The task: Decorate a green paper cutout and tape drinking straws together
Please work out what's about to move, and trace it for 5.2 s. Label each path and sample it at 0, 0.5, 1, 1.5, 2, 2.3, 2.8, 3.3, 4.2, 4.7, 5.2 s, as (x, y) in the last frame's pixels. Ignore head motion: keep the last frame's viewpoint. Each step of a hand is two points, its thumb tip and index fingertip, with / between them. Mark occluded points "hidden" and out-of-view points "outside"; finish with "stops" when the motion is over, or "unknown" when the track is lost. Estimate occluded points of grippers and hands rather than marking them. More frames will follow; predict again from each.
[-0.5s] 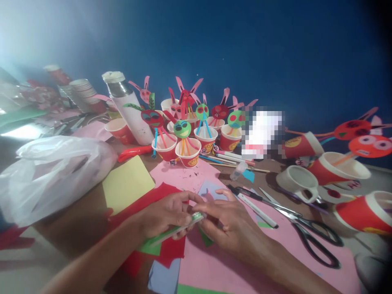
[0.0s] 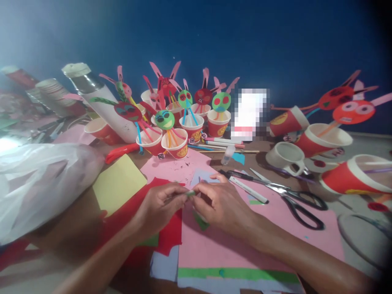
green drinking straws with tape: (189, 194) (184, 193) (177, 203) (178, 202) (178, 207) (176, 211) (188, 198) (187, 195) (178, 206) (176, 207) (177, 212)
left hand: (187, 198)/(190, 198) (188, 192)/(186, 194) (187, 191)/(183, 198) (187, 191)/(185, 197) (188, 193)/(188, 187) (186, 199)/(191, 193) (189, 199)/(192, 202) (185, 194)/(188, 196) (184, 194)/(187, 199) (182, 193)/(186, 195) (188, 193)/(189, 193)
right hand: (194, 194)/(198, 206) (192, 198)/(190, 195) (194, 195)/(191, 194) (194, 194)/(195, 202) (195, 196)/(191, 197) (194, 203)/(184, 191) (193, 199)/(193, 197) (191, 201)/(191, 189) (188, 199)/(188, 193) (196, 196)/(188, 194) (198, 193)/(192, 195)

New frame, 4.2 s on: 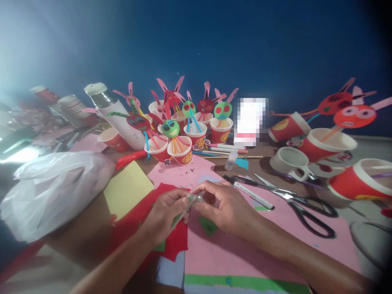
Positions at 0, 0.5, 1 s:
right hand: (193, 202)/(193, 197) (201, 200)/(193, 198) (202, 197)/(197, 199)

